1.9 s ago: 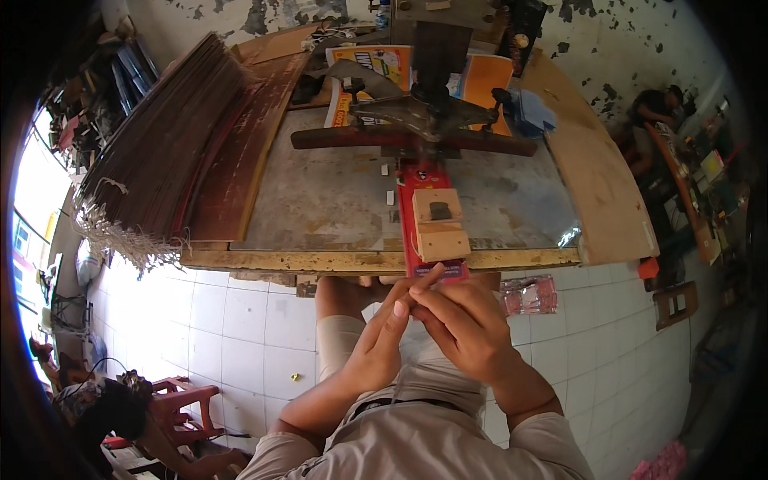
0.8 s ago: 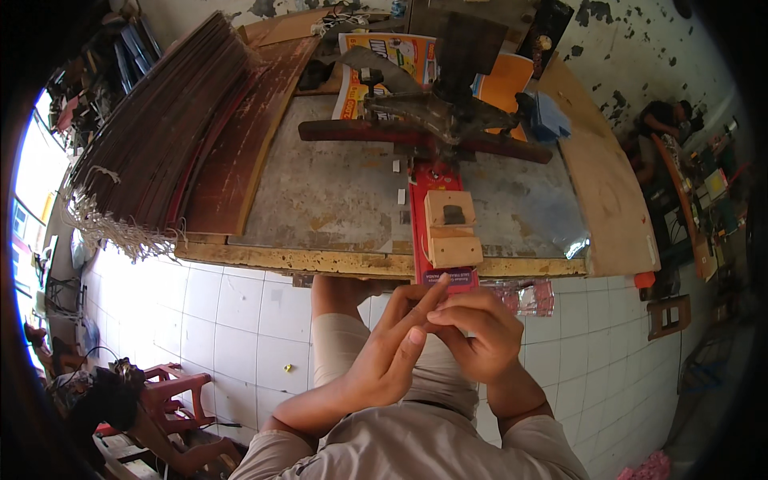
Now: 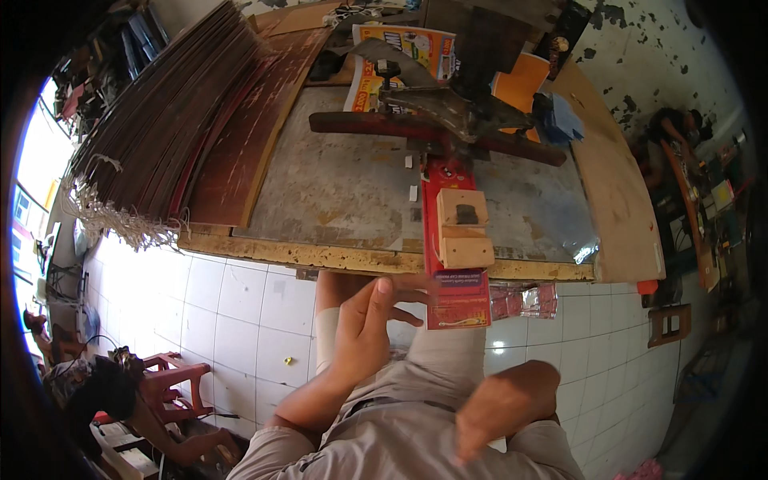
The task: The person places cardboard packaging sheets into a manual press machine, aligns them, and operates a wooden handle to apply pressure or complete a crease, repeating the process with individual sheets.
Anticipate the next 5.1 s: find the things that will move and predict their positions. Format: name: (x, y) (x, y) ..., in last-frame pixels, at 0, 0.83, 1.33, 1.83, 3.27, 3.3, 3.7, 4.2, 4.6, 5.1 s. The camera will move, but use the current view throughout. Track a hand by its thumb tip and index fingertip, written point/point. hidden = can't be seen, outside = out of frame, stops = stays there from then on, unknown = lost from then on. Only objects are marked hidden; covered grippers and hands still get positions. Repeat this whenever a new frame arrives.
clear plastic film piece: hidden hidden hidden hidden (324, 273) (332, 274) (460, 209) (452, 198) hidden hidden
left hand: (383, 278)/(422, 273) (420, 312)/(432, 281) (424, 314)/(433, 274) (422, 318)/(442, 278) (280, 240)/(296, 238) (289, 242)/(305, 239) (403, 180)/(407, 179) (413, 207)/(398, 179) (414, 227)/(409, 184) (427, 239)/(436, 221)
right hand: (483, 453)/(465, 454) (433, 316)/(437, 284) (440, 316)/(437, 289) (446, 314)/(447, 297) (574, 261)/(573, 241) (566, 268)/(568, 245) (491, 220)/(497, 191) (487, 191)/(494, 167) (490, 226)/(495, 195) (483, 246)/(477, 223)

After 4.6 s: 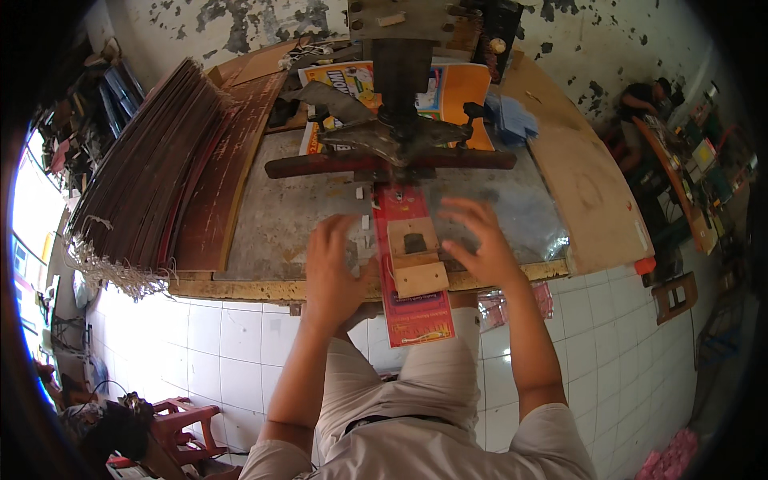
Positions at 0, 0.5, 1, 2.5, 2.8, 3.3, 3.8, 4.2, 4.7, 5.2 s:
left hand: (369, 253)/(355, 214) (384, 263)/(389, 244) (364, 320)/(362, 327) (353, 312)/(347, 315) (372, 294)/(365, 294) (375, 294)/(367, 291) (355, 312)/(348, 308) (375, 294)/(369, 286) (374, 300)/(371, 291) (416, 419)/(405, 415)
right hand: (444, 240)/(443, 210) (439, 260)/(429, 239) (325, 462)/(297, 444) (331, 396)/(308, 367) (344, 375)/(323, 355) (333, 395)/(312, 379) (346, 384)/(328, 368) (341, 391)/(321, 376) (455, 365)/(444, 363) (438, 325)/(442, 288)

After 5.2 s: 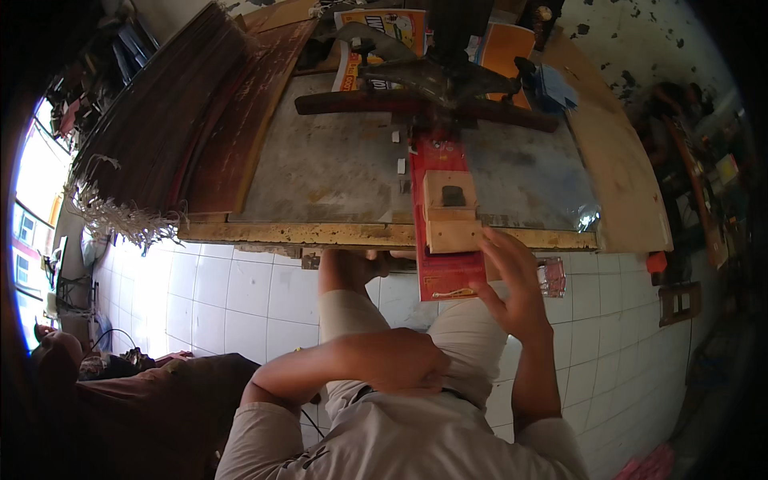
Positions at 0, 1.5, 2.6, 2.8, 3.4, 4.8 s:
wooden block with dark patch: (451, 211) (585, 186) stops
red printed packaging sheet: (449, 262) (444, 205) (441, 213) stops
left hand: (437, 384)/(425, 379) (419, 237)/(422, 200) (411, 226)/(414, 186) stops
right hand: (472, 283)/(481, 243) (584, 201)/(590, 187) (465, 219)/(470, 185) stops

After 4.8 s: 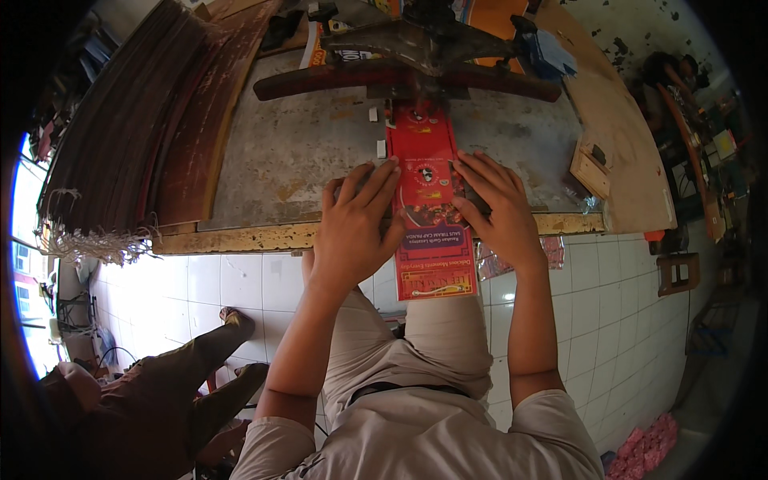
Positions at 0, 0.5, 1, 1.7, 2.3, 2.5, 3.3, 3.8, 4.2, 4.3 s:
wooden block with dark patch: (590, 168) (590, 168) (590, 168) (590, 164) (528, 192) (447, 205) (420, 131) stops
red printed packaging sheet: (431, 197) (431, 196) (433, 195) (435, 196) (428, 199) (408, 187) (428, 199) (427, 194) (431, 193) (433, 192)
left hand: (396, 213)/(395, 170) (396, 213)/(394, 171) (396, 213)/(394, 171) (394, 228)/(397, 186) (401, 231)/(402, 188) (400, 230)/(399, 189) (402, 234)/(400, 191) (404, 238)/(400, 195) stops
right hand: (454, 203)/(458, 164) (454, 203)/(459, 163) (455, 203)/(459, 162) (581, 183)/(592, 160) (530, 245)/(538, 212) (462, 258)/(457, 217) (429, 169)/(421, 140) (425, 167)/(426, 138) (428, 166)/(432, 137) (428, 165)/(435, 137)

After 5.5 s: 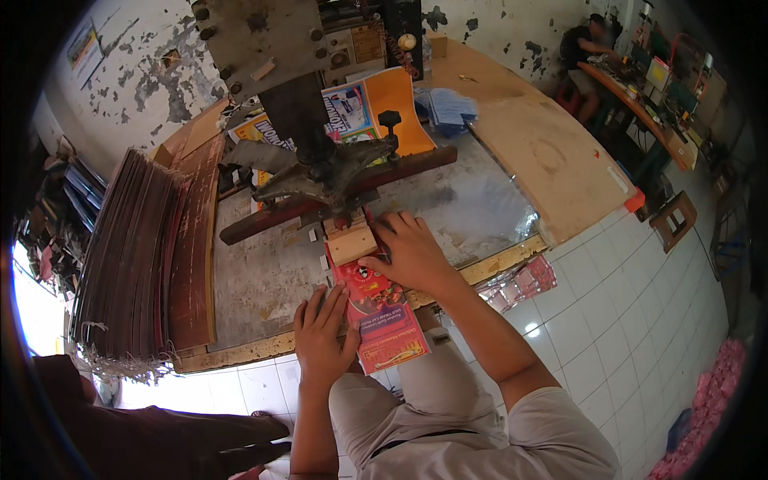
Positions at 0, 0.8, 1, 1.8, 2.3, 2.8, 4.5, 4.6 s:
wooden block with dark patch: (350, 239) (351, 240) (377, 282) (562, 178) stops
left hand: (351, 326)/(344, 291) (354, 321)/(346, 291) (346, 333)/(337, 310) (353, 338)/(337, 322) (354, 338)/(338, 323) stops
right hand: (364, 264)/(375, 225) (369, 262)/(374, 241) (405, 316)/(408, 288) (565, 192)/(570, 177) (566, 192)/(573, 177) (565, 192)/(573, 176) (569, 191)/(577, 176) (571, 190)/(579, 175)

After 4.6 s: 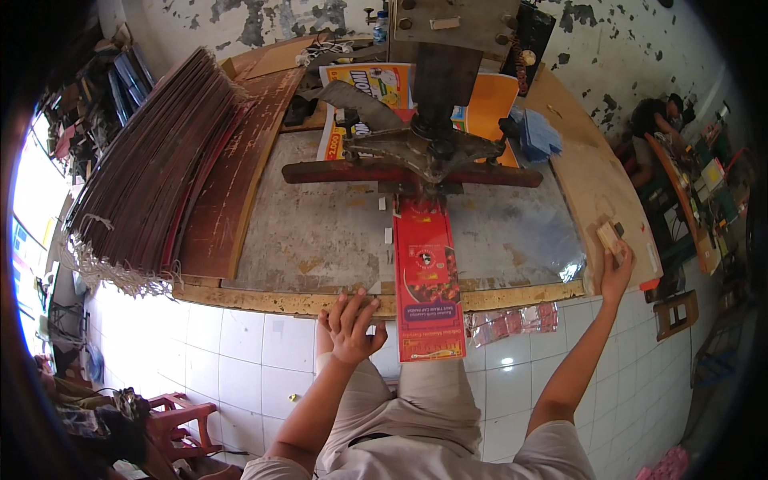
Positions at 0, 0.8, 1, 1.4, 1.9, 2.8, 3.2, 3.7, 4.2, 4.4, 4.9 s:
red printed packaging sheet: (427, 277) (422, 273) (418, 271) (419, 271) (433, 252) (428, 224) (419, 228) (419, 235) stops
left hand: (379, 319)/(375, 301) (362, 234)/(360, 216) (371, 166)/(368, 152) (391, 148)/(393, 137) (394, 152)/(394, 142) (371, 197)/(370, 176) (398, 291)/(397, 254) (398, 292)/(399, 259) stops
right hand: (610, 251)/(621, 240) (429, 359)/(439, 316) (427, 359)/(437, 317) (429, 366)/(437, 320) (433, 347)/(440, 300) (437, 301)/(439, 259) (427, 292)/(430, 249) stops

